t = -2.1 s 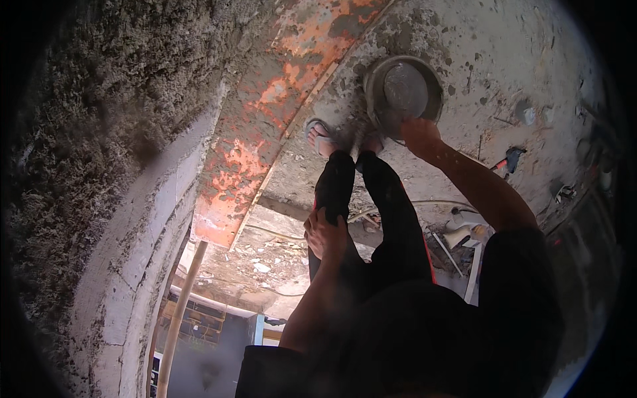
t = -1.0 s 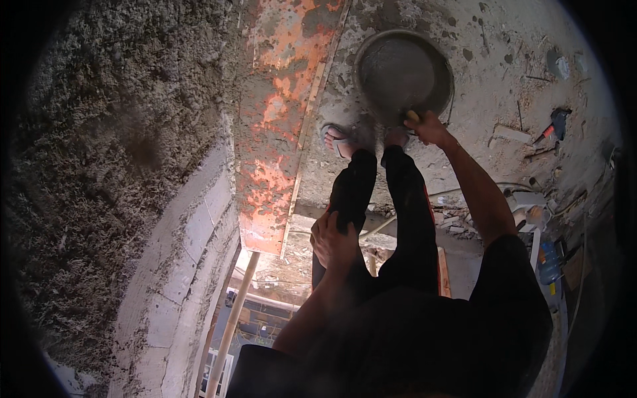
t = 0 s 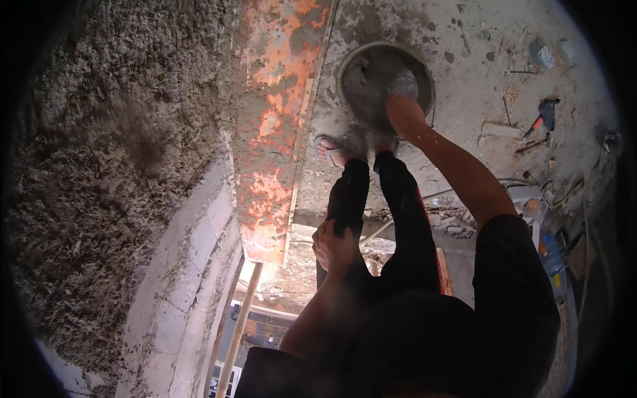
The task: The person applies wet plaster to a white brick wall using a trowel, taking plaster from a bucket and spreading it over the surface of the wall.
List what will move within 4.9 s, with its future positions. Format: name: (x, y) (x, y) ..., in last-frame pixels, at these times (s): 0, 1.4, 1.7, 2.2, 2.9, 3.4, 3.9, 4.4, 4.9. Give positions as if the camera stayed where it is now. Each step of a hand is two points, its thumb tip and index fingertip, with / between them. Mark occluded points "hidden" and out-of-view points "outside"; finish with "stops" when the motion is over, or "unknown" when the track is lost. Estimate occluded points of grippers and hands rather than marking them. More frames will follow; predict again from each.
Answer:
steel trowel with wooden handle: (403, 88) (395, 117) (383, 116) (382, 99) (402, 87) (385, 114) (395, 110) (400, 118) (384, 102)
left hand: (347, 230)/(333, 221) (345, 232)/(331, 222) (341, 228)/(328, 217) (342, 230)/(329, 219) (350, 234)/(337, 225) (344, 230)/(330, 219) (347, 228)/(333, 217) (348, 230)/(335, 221) (386, 203)/(371, 190)
right hand: (397, 108)/(396, 100) (405, 125)/(406, 123) (376, 132)/(381, 135) (380, 91)/(370, 101) (413, 88)/(414, 85) (385, 125)/(391, 122) (404, 128)/(404, 132) (419, 122)/(421, 117) (409, 101)/(407, 97)

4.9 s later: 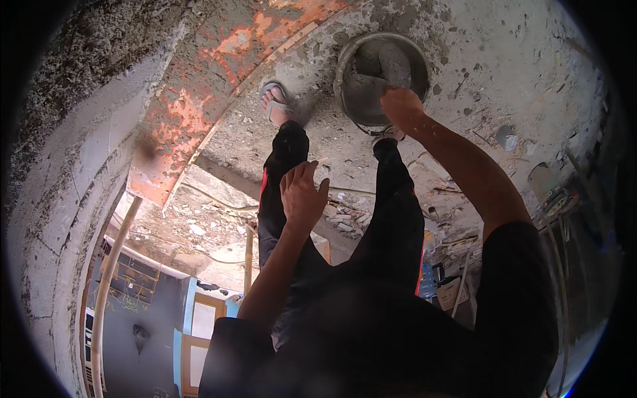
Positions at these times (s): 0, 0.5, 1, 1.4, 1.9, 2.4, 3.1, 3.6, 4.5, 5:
steel trowel with wooden handle: (372, 89) (412, 79) (374, 115) (394, 109) (366, 108) (407, 84) (382, 114) (413, 136) (375, 139) (378, 97)
left hand: (328, 183)/(318, 163) (387, 186)/(388, 167) (386, 202)/(390, 185) (373, 206)/(379, 194) (377, 208)/(384, 191) (380, 202)/(385, 184) (369, 206)/(375, 191) (307, 219)/(298, 199) (280, 208)/(275, 197) (281, 210)/(276, 201)
right hand: (395, 103)/(396, 98) (422, 96)/(421, 91) (365, 132)/(370, 131) (400, 125)/(387, 124) (370, 110)/(368, 123) (417, 101)/(419, 100) (390, 129)/(379, 132) (411, 157)/(419, 149) (369, 164)/(374, 161) (369, 123)/(370, 120)

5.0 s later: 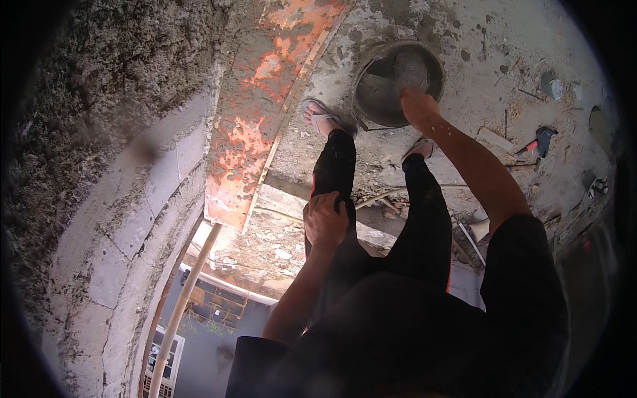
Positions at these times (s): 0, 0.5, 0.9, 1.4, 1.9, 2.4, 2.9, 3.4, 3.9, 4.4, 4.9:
steel trowel with wooden handle: (409, 78) (387, 102) (395, 112) (539, 158) hidden hidden hidden hidden hidden hidden hidden
left hand: (342, 203)/(337, 195) (329, 203)/(326, 193) (335, 204)/(332, 196) (341, 231)/(327, 209) (257, 225)/(257, 218) (246, 231)/(248, 220) (291, 240)/(283, 223) unknown
right hand: (410, 104)/(411, 102) (385, 112)/(391, 112) (392, 143)/(394, 146) (499, 208)/(492, 203) unknown

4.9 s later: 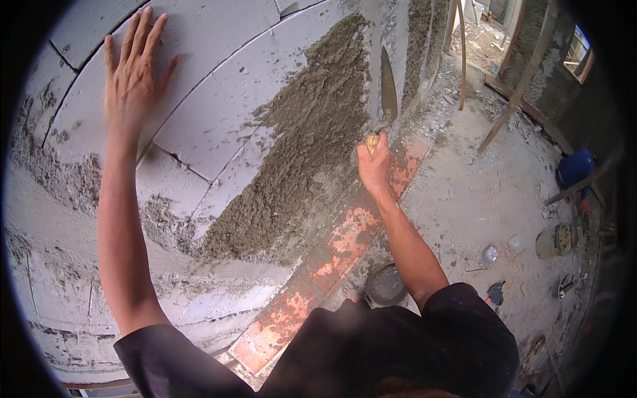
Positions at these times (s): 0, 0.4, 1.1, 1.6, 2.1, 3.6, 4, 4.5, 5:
steel trowel with wooden handle: (385, 104) (447, 313) (452, 360) (436, 378) (440, 384) (397, 281) (395, 300) (413, 270) (461, 242)
left hand: (178, 46)/(170, 11) (335, 319)/(329, 314) (354, 392)/(354, 386) (328, 396)/(333, 393) (319, 390)/(327, 390) (359, 352)/(352, 344) (363, 349)/(356, 341) (364, 350)/(350, 339) (294, 391)/(283, 388)
right hand: (364, 149)/(375, 137) (442, 343)/(443, 343) (449, 356)/(450, 355) (431, 391)/(433, 390) outside (393, 293)/(396, 290) (403, 313)/(404, 310) (412, 295)/(410, 293) (407, 216)/(411, 221)

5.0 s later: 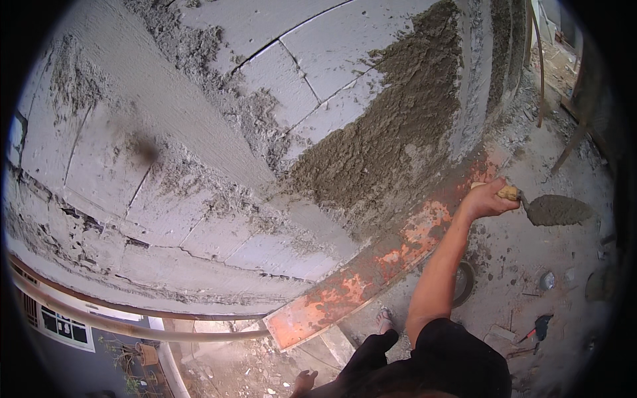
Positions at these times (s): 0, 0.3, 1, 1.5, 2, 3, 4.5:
steel trowel with wooden handle: (541, 207) (301, 184) (492, 296) (448, 280) (438, 300) (479, 269) (474, 290)
left hand: (317, 377)/(307, 373) (323, 382)/(314, 383) (404, 324)/(391, 323) (412, 344)/(401, 337) (401, 343)/(395, 335) (376, 366)/(367, 357) (387, 358)/(368, 347)
right hand: (494, 174)/(497, 182) (300, 225)/(310, 213) (499, 315)/(503, 309) (454, 287)/(454, 287) (438, 307)/(441, 306) (461, 292)/(459, 292) (480, 305)/(483, 303)

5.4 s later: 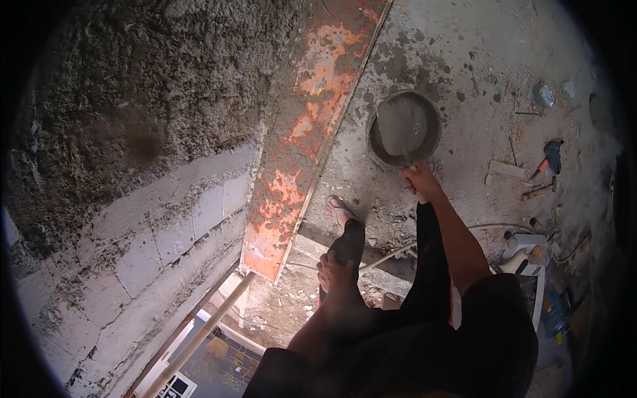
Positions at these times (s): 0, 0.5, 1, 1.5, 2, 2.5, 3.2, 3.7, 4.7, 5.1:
steel trowel with wooden handle: (402, 142) hidden (97, 233) (440, 130) (401, 160) (406, 93) hidden (416, 157) (389, 141) hidden
left hand: (350, 262)/(331, 251) (311, 286)/(306, 281) (313, 294)/(313, 292) (359, 272)/(333, 265) (350, 264)/(329, 256) (342, 268)/(321, 253) (297, 288)/(303, 285) (359, 261)/(335, 249) (365, 253)/(340, 237) (336, 263)/(323, 256)

